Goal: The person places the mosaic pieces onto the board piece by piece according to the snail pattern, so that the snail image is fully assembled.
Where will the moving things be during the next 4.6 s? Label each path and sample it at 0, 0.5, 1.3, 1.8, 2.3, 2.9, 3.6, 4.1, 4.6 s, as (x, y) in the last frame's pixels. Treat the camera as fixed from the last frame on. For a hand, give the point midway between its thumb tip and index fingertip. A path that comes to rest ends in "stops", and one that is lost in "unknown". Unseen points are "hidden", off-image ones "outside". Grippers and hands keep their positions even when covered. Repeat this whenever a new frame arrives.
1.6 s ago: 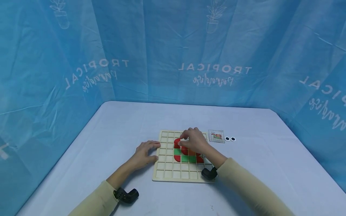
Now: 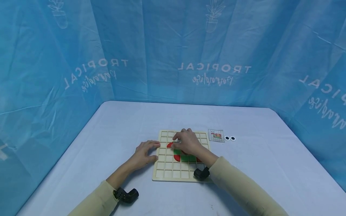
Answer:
round black-and-white eye piece: (233, 139) (233, 139) (233, 139) (232, 138) (218, 135) (182, 135) (177, 139) stops
right hand: (169, 142) (208, 132) (228, 138) (228, 138) (214, 135) (177, 135) (173, 139) (178, 135) (210, 130)

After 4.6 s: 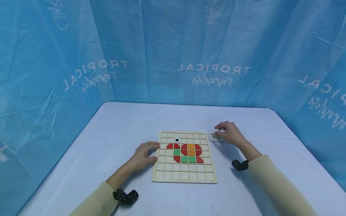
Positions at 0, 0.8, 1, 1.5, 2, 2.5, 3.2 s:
round black-and-white eye piece: (227, 139) (227, 139) (227, 138) (227, 136) (201, 134) (173, 136) (170, 139)
right hand: (210, 131) (223, 138) (223, 139) (223, 137) (197, 135) (170, 137) (167, 139)

